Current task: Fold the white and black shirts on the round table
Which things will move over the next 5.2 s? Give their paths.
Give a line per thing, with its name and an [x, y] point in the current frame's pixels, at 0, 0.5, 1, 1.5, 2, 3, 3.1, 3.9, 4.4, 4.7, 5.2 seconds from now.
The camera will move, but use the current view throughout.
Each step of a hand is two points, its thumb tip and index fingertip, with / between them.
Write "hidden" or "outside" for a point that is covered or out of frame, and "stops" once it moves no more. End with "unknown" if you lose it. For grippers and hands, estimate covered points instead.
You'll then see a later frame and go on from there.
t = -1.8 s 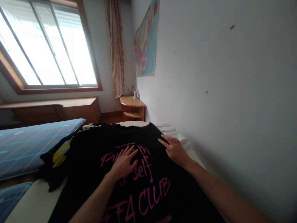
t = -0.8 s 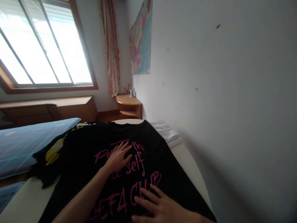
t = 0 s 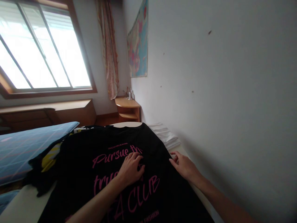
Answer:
black T-shirt with pink lettering: [121, 173] [120, 174] [119, 174] [111, 175] [111, 174] [110, 173] [110, 173] [109, 174] [109, 178] [109, 182] [109, 183]
left hand: [143, 166]/[144, 157] [155, 138]/[154, 133] [148, 141]/[149, 133] [129, 146]/[129, 138] [126, 146]/[127, 138] [130, 130]/[129, 128] [130, 130]/[128, 128] [132, 143]/[131, 138] [124, 162]/[128, 154] [123, 161]/[125, 154] [124, 163]/[125, 155]
right hand: [171, 159]/[170, 155] [162, 162]/[158, 159] [172, 174]/[165, 165] [149, 210]/[135, 193] outside/[129, 201] [136, 216]/[127, 210] [134, 213]/[125, 210] [131, 218]/[124, 192] outside outside [146, 184]/[148, 178]

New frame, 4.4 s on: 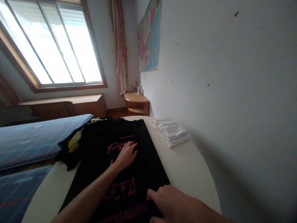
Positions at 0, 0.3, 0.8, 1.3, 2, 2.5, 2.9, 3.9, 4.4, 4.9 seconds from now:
black T-shirt with pink lettering: [122, 164] [121, 169] [121, 170] [121, 166] [124, 161] [140, 155] [146, 156] [146, 165] [145, 164] [144, 164]
right hand: outside/[149, 204] outside [157, 171]/[158, 167] [154, 160]/[159, 162] [164, 186]/[160, 172] [176, 167]/[171, 155] [184, 170]/[181, 155] outside/[188, 175] unknown

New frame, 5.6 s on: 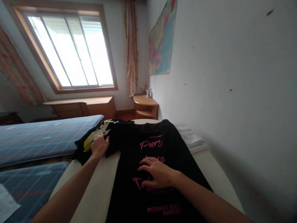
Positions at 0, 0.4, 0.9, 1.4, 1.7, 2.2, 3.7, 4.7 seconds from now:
black T-shirt with pink lettering: [154, 169] [153, 168] [152, 163] [152, 162] [153, 164] [153, 164] [153, 161] [154, 162]
left hand: [108, 135]/[104, 134] [103, 124]/[102, 123] [113, 117]/[113, 116] [136, 140]/[136, 136] [121, 152]/[123, 143] [123, 149]/[123, 147] [123, 145]/[124, 144] [124, 147]/[127, 145]
right hand: [143, 188]/[138, 171] [136, 161]/[134, 154] [132, 136]/[132, 133] [135, 123]/[134, 129] [137, 135]/[138, 135] [133, 142]/[136, 137] [135, 127]/[135, 124] [145, 127]/[144, 125]

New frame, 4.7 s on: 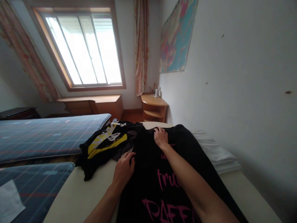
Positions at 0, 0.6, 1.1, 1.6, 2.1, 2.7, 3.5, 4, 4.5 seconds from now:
black T-shirt with pink lettering: [168, 179] [168, 180] [168, 181] [181, 184] [184, 186] [188, 189] [199, 221] [196, 214] [197, 214]
left hand: [132, 158]/[136, 154] [133, 159]/[136, 155] [140, 160]/[142, 155] [161, 163]/[166, 160] [174, 193]/[181, 179] [183, 213]/[184, 191] outside outside outside
right hand: [155, 133]/[154, 130] [147, 137]/[150, 133] [141, 132]/[146, 132] [157, 135]/[153, 126] [166, 141]/[162, 132] [170, 151]/[167, 140] [181, 168]/[175, 166] [183, 169]/[176, 169] [181, 169]/[175, 166]

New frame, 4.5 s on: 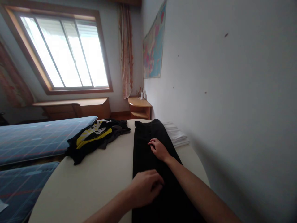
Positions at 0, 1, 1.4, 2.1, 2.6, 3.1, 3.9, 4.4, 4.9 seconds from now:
black T-shirt with pink lettering: [156, 166] [156, 165] [156, 165] [139, 163] [140, 165] [140, 166] [140, 172] [140, 182] [142, 177]
left hand: [157, 187]/[162, 185] [135, 150]/[136, 148] [134, 150]/[136, 146] [119, 148]/[123, 145] [128, 156]/[129, 153] [115, 169]/[113, 161] outside/[106, 184] outside outside
right hand: [151, 146]/[148, 145] [144, 206]/[134, 206] [131, 212]/[135, 212] [101, 210]/[98, 208] [153, 174]/[152, 172] [165, 178]/[168, 182] [168, 222]/[167, 205] outside outside

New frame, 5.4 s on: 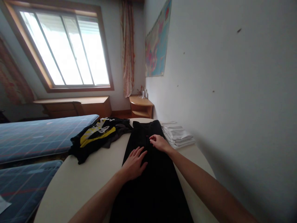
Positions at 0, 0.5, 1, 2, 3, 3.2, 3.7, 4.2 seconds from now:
black T-shirt with pink lettering: [148, 168] [147, 159] [146, 156] stops
right hand: [151, 140]/[149, 140] [138, 125]/[137, 122] [138, 120]/[135, 120] [142, 127]/[142, 126] [138, 126]/[140, 123] [134, 131]/[138, 127] [142, 128]/[144, 127] [142, 123]/[143, 124]

